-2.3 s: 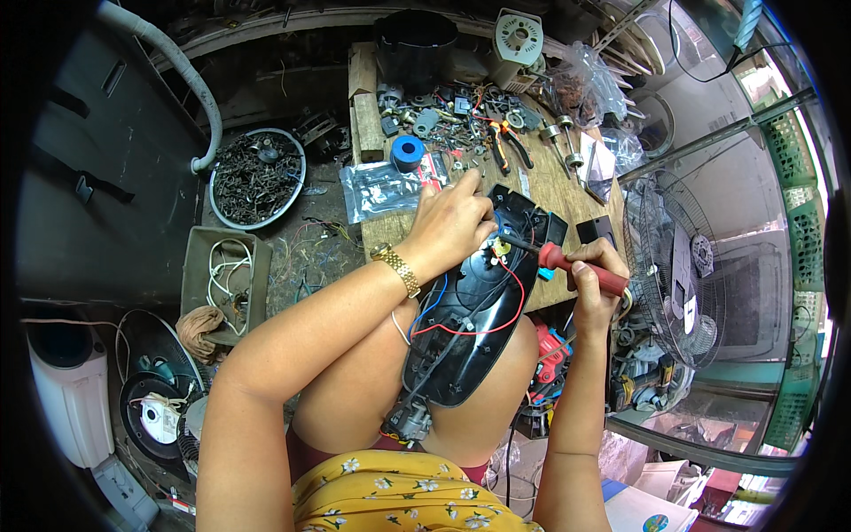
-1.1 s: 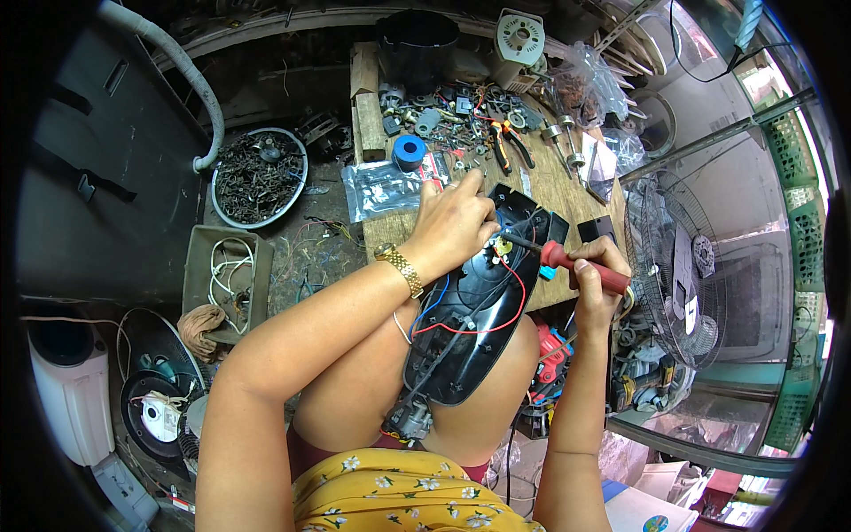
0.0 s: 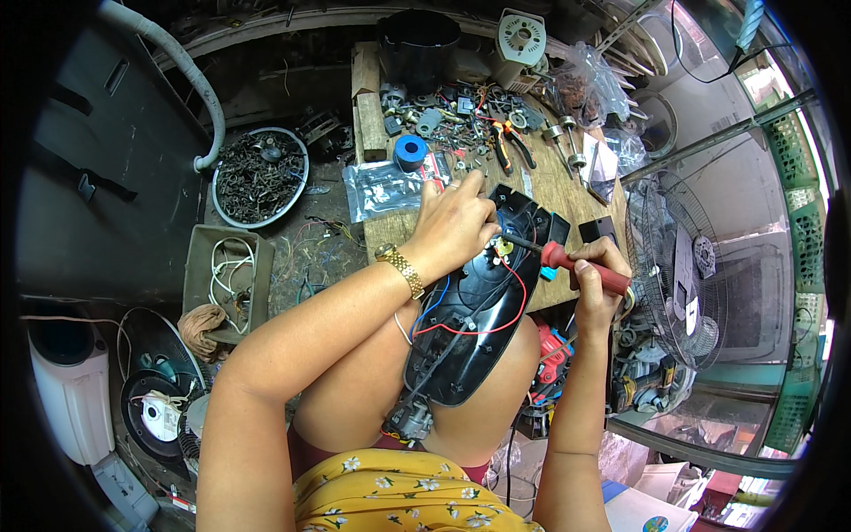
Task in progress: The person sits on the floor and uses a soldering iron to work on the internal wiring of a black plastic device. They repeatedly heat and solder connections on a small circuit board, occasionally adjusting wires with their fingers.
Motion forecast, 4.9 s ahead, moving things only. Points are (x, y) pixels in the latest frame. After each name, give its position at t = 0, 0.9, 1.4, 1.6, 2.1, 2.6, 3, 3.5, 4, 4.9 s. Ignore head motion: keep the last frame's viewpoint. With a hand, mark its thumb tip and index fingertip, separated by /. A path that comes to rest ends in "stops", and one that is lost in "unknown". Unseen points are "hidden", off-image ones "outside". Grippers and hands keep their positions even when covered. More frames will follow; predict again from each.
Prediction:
red-handled soldering iron: (562, 259) (649, 278) (640, 309) (637, 309) (630, 309) (629, 309) (637, 326) (688, 403) hidden (537, 434)
left hand: (493, 231)/(485, 225) (481, 199)/(474, 193) (486, 211)/(488, 195) (483, 218)/(492, 207) (488, 230)/(489, 218) (476, 235)/(490, 217) (409, 190)/(419, 144) (350, 213)/(363, 144) (250, 198)/(246, 150) (171, 266)/(167, 233)
right hand: (579, 263)/(575, 265) (665, 301)/(660, 285) (650, 335)/(648, 312) (647, 337)/(644, 314) (640, 332)/(638, 314) (640, 330)/(634, 313) (653, 344)/(646, 336) (697, 419)/(694, 409) outside (537, 445)/(537, 433)

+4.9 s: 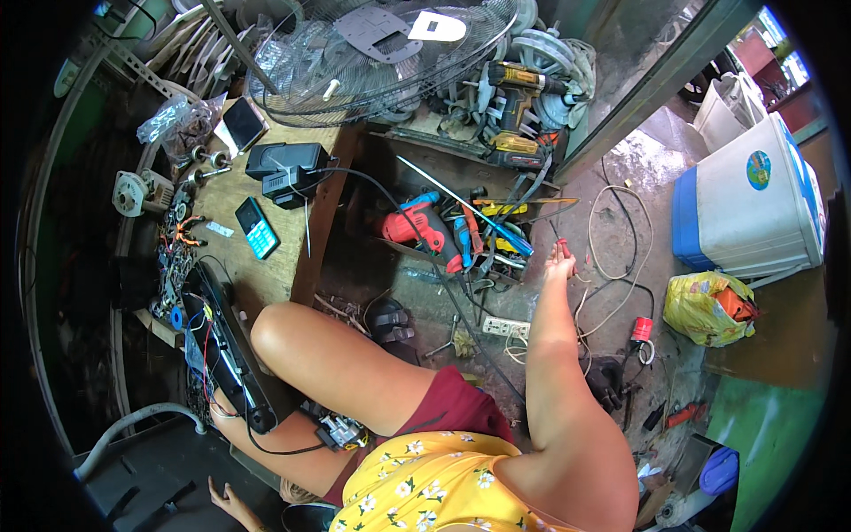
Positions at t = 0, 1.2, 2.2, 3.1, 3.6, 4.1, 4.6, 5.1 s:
red, blue and white wires: (203, 348) (203, 348) (203, 348) (215, 376) (223, 389) (222, 395) (236, 399) (235, 404)
left hand: (223, 485)/(207, 476) (256, 481)/(239, 473) (247, 454)/(239, 450) (235, 392)/(217, 391) (238, 406)/(225, 396) (231, 411)/(226, 401) (235, 412)/(229, 405) (241, 420)/(233, 416)
right hand: (573, 253)/(561, 246) (521, 308)/(530, 317) (522, 366)/(517, 350) (200, 327)/(190, 320) (214, 311)/(207, 308) (239, 398)/(219, 387) (259, 382)/(242, 383) (247, 374)/(228, 377)

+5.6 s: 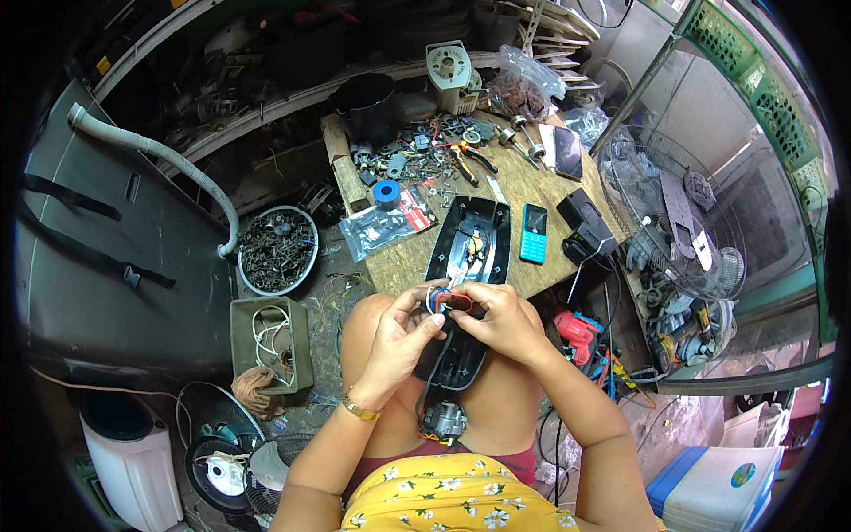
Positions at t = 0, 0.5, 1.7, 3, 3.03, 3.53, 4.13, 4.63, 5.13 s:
red, blue and white wires: (440, 299) (428, 300) (455, 282) (472, 291) (473, 294) (474, 301) (470, 284) stops
left hand: (440, 314)/(442, 296) (414, 314)/(422, 307) (460, 306)/(451, 271) (463, 303)/(453, 275) (463, 305)/(450, 274) (456, 276)/(453, 279) (457, 290)/(455, 287) (478, 304)/(460, 300) (472, 291)/(462, 295)
right hand: (456, 315)/(451, 298) (464, 295)/(458, 283) (467, 302)/(470, 293) (487, 289)/(490, 279) (488, 293)/(492, 282) (495, 303)/(497, 293) (482, 274)/(487, 266) (484, 269)/(489, 261) (486, 286)/(471, 274)

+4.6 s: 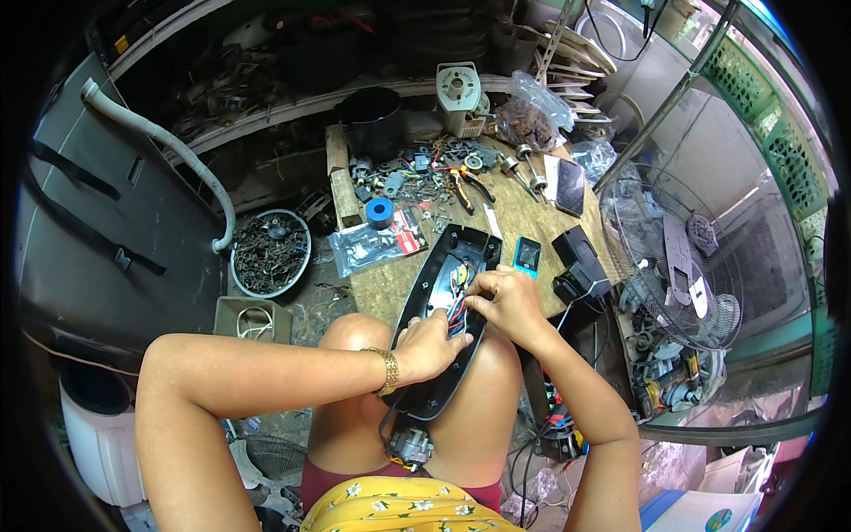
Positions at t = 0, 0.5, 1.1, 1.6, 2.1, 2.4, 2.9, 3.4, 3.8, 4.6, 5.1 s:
red, blue and white wires: (456, 315) (452, 317) (450, 314) (458, 308) (471, 305) (477, 306) (473, 304) (471, 302) (472, 307) (461, 312) hidden
left hand: (457, 336)/(440, 329) (453, 322)/(443, 324) (450, 316)/(444, 322) (461, 318)/(457, 326) (467, 322)/(465, 326) stops
right hand: (467, 301)/(473, 293) (467, 319)/(453, 305) (462, 317)/(455, 309) (459, 298)/(456, 296) (377, 232)/(378, 232) (377, 236)/(381, 235) (375, 239)/(381, 240) (388, 239)/(387, 239) (391, 239)/(384, 240) (373, 227)/(373, 225) (378, 236)/(379, 236)

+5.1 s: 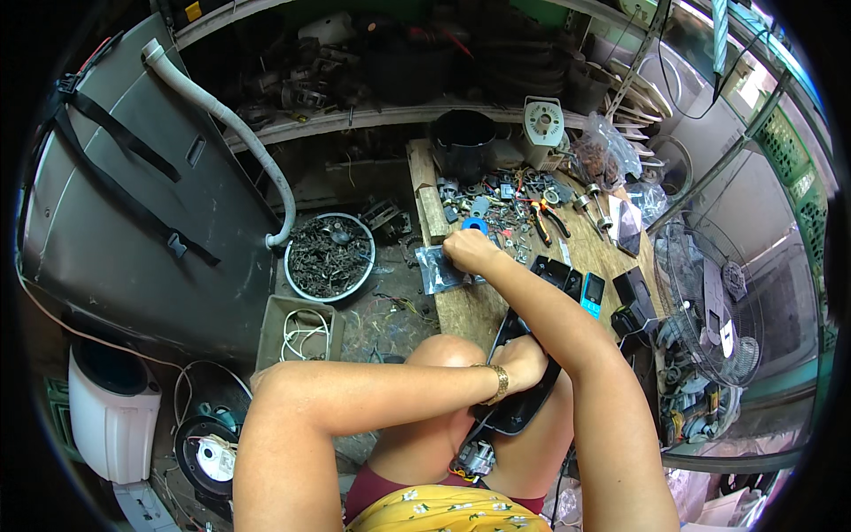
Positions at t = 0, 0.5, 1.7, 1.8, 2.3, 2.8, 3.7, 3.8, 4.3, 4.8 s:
thin black cable tie: hidden hidden hidden (467, 258) (608, 305) (569, 350) (559, 331) (578, 324) (566, 331) (546, 347)
left hand: (543, 343)/(537, 350) (546, 340)/(536, 349) (536, 342)/(532, 349) (536, 340)/(532, 348) (529, 337)/(527, 346) (525, 335)/(523, 344) (524, 333)/(517, 340) (528, 333)/(521, 340) (531, 333)/(522, 342) (536, 334)/(533, 346)
right hand: (455, 256)/(455, 257) (453, 254)/(453, 256) (452, 258)/(449, 256) (458, 247)/(457, 245) (609, 298)/(612, 284) (561, 354)/(564, 347) (561, 340)/(562, 331) (578, 334)/(582, 325) (573, 328)/(570, 323) (549, 354)/(548, 347)

